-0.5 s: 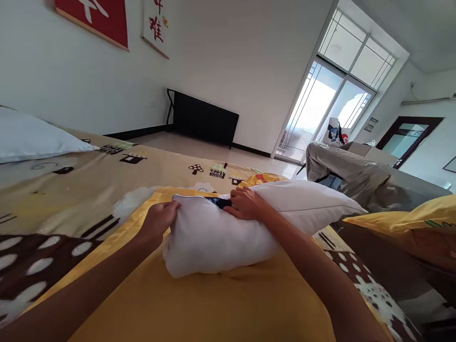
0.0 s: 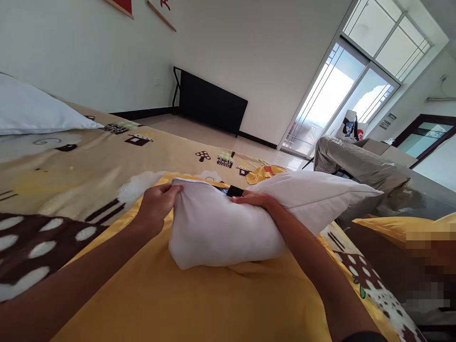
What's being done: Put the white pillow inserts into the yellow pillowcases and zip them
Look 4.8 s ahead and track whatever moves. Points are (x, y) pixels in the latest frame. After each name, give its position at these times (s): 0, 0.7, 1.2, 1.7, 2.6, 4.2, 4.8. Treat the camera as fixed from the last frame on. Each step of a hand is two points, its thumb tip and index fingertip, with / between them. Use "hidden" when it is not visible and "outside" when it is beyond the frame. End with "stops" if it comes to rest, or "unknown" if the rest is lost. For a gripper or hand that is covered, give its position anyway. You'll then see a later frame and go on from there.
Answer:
white pillow insert: (269, 217) (316, 237) (389, 213) (319, 228) (328, 235) stops
yellow satin pillowcase: (203, 285) (203, 285) (207, 284) (196, 287) (199, 278) (226, 291) (229, 287)
left hand: (184, 187)/(183, 192) (231, 184)/(230, 176) (250, 280)/(253, 256) (216, 261)/(218, 271) (222, 203)/(222, 202) (260, 188)/(256, 186) (262, 189)/(261, 193)
right hand: (227, 201)/(226, 195) (287, 207)/(301, 207) (331, 170)/(336, 178) (271, 214)/(268, 213) (259, 233)/(258, 234) (244, 215)/(241, 216) (240, 220)/(236, 211)

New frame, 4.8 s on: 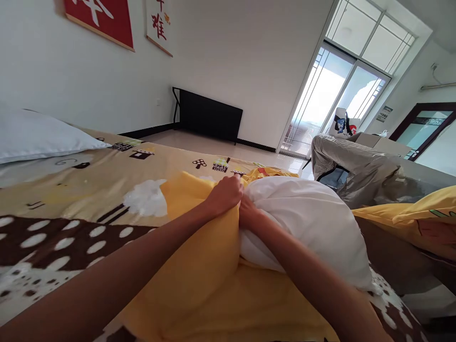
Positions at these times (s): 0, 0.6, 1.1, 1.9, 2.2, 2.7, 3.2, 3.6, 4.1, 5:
white pillow insert: (299, 220) (286, 232) (310, 239) (309, 248) (303, 241) (296, 233) (303, 222) (302, 213) (310, 229) (305, 234)
yellow satin pillowcase: (210, 266) (193, 262) (184, 266) (181, 248) (184, 231) (207, 265) (218, 242) (228, 252) (223, 267) (216, 257)
left hand: (238, 183)/(239, 188) (221, 204)/(220, 208) (240, 172)/(240, 175) (248, 180)/(246, 181) (287, 188)/(289, 190) (232, 214)/(232, 216) (252, 258)/(250, 256) (240, 231)/(237, 232) (262, 237)/(251, 240) (179, 208)/(188, 222)
right hand: (223, 213)/(220, 206) (255, 199)/(253, 183) (246, 220)/(246, 217) (248, 231)/(234, 208) unknown

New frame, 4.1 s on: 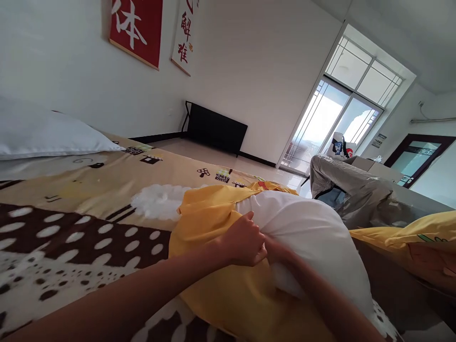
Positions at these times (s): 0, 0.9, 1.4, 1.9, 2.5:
white pillow insert: (306, 242) (300, 242) (300, 240) (298, 234) (294, 238)
yellow satin pillowcase: (224, 271) (219, 260) (225, 257) (224, 249) (228, 249)
left hand: (262, 245)/(252, 248) (190, 211)/(194, 226) (220, 197)/(216, 197) unknown
right hand: (251, 250)/(246, 251) (241, 240)/(231, 238) (244, 237)/(239, 222) (256, 237)/(249, 230) (248, 216)/(249, 213)

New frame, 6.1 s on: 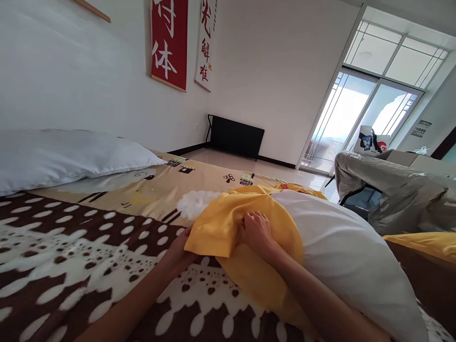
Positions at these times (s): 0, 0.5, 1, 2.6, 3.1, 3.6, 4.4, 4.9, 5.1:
left hand: (205, 231)/(206, 227) (229, 225)/(227, 227) (226, 215)/(225, 217) unknown
right hand: (243, 225)/(243, 227) (241, 225)/(237, 228) (245, 225)/(245, 227) (230, 189)/(234, 194) (232, 226)/(233, 227) (236, 211)/(237, 216) (229, 221)/(232, 224) (230, 214)/(235, 219) (227, 209)/(232, 215)

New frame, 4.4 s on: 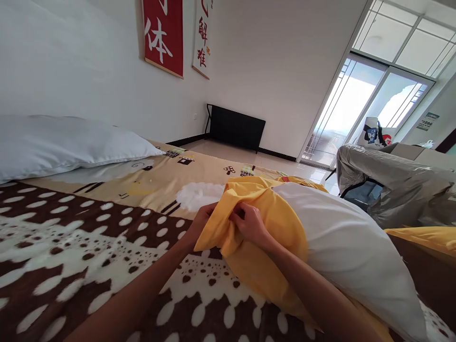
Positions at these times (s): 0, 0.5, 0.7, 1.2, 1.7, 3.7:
left hand: (228, 217)/(227, 213) (218, 203)/(209, 199) (215, 215)/(210, 205) (227, 217)/(223, 210) (222, 203)/(222, 202) (214, 212)/(211, 209)
right hand: (230, 213)/(232, 217) (230, 206)/(235, 212) (227, 201)/(232, 207) (231, 200)/(231, 206) (232, 198)/(235, 205) (220, 212)/(224, 215)

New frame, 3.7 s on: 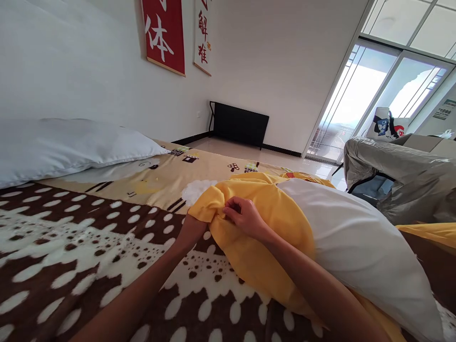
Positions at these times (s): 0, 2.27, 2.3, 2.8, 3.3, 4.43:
left hand: (217, 210)/(214, 206) (218, 219)/(217, 206) (218, 219)/(217, 206) (220, 223)/(221, 207) (220, 221)/(219, 208) (221, 206)/(216, 204)
right hand: (223, 210)/(226, 213) (219, 215)/(223, 220) (220, 216)/(223, 220) (227, 217)/(225, 219) (218, 213)/(221, 214) (218, 209)/(209, 204)

